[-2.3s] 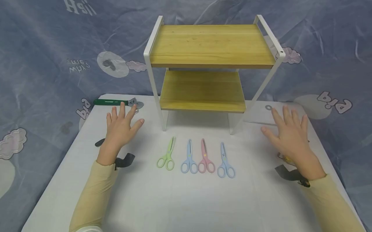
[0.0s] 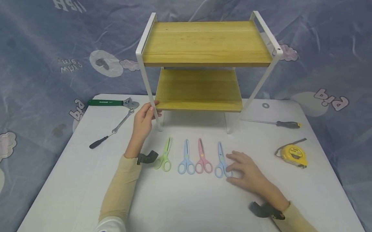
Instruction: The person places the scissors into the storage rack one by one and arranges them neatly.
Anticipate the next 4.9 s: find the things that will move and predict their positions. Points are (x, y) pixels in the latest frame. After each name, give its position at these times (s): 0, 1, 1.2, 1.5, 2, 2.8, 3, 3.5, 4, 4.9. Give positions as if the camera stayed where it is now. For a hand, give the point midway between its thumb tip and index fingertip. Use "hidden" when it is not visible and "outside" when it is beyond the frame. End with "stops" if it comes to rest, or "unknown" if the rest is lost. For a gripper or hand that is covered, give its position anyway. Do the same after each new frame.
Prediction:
light blue scissors: (222, 162) (222, 162) (222, 160) (224, 158) (227, 157) (227, 166) (227, 166) (226, 167) (225, 166) (228, 149)
right hand: (232, 177) (232, 176) (233, 176) (236, 173) (239, 165) (238, 170) (239, 172) (237, 174) (234, 175) (238, 158)

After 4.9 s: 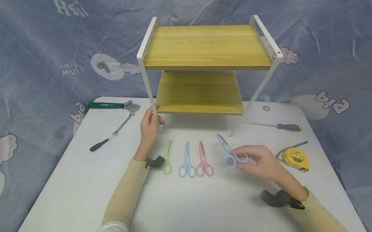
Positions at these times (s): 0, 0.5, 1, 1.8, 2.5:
light blue scissors: (229, 151) (231, 134) (228, 100) (187, 52) (168, 41)
right hand: (239, 161) (243, 144) (244, 109) (196, 58) (172, 43)

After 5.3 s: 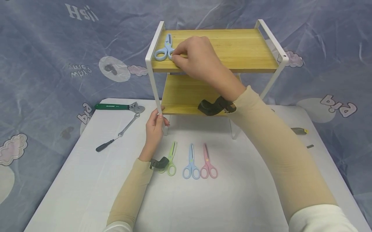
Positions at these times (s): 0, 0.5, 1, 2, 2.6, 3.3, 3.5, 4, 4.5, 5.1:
pink scissors: (208, 163) (208, 163) (208, 163) (208, 163) (208, 163) (208, 163) (208, 163) (208, 163) (210, 163) (215, 166)
right hand: (177, 57) (178, 55) (179, 53) (203, 131) (223, 165) (220, 175) (220, 177) (220, 179) (223, 177) (225, 171)

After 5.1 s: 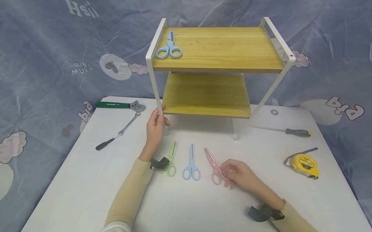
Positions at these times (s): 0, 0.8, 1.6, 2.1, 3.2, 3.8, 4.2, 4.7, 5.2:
pink scissors: (216, 168) (215, 171) (215, 170) (215, 170) (225, 152) (233, 125) (230, 104) (212, 70) (204, 55)
right hand: (226, 172) (224, 184) (219, 182) (219, 180) (231, 161) (242, 135) (240, 114) (218, 78) (205, 59)

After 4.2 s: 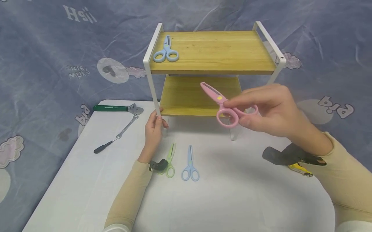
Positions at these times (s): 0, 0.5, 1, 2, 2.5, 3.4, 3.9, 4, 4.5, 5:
pink scissors: (225, 104) (207, 72) (199, 58) (194, 55) (194, 53) (191, 50) stops
right hand: (235, 113) (213, 80) (201, 62) (194, 58) (191, 59) (195, 55) (193, 55) (193, 55) (195, 54) (205, 79)

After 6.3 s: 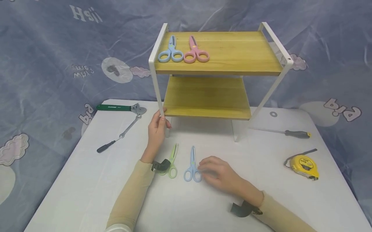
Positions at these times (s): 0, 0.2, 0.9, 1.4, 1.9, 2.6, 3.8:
light blue scissors: (193, 166) (193, 166) (193, 166) (193, 166) (193, 167) (196, 167) (203, 172)
right hand: (205, 173) (205, 174) (201, 178) (199, 179) (200, 179) (206, 174) (211, 187)

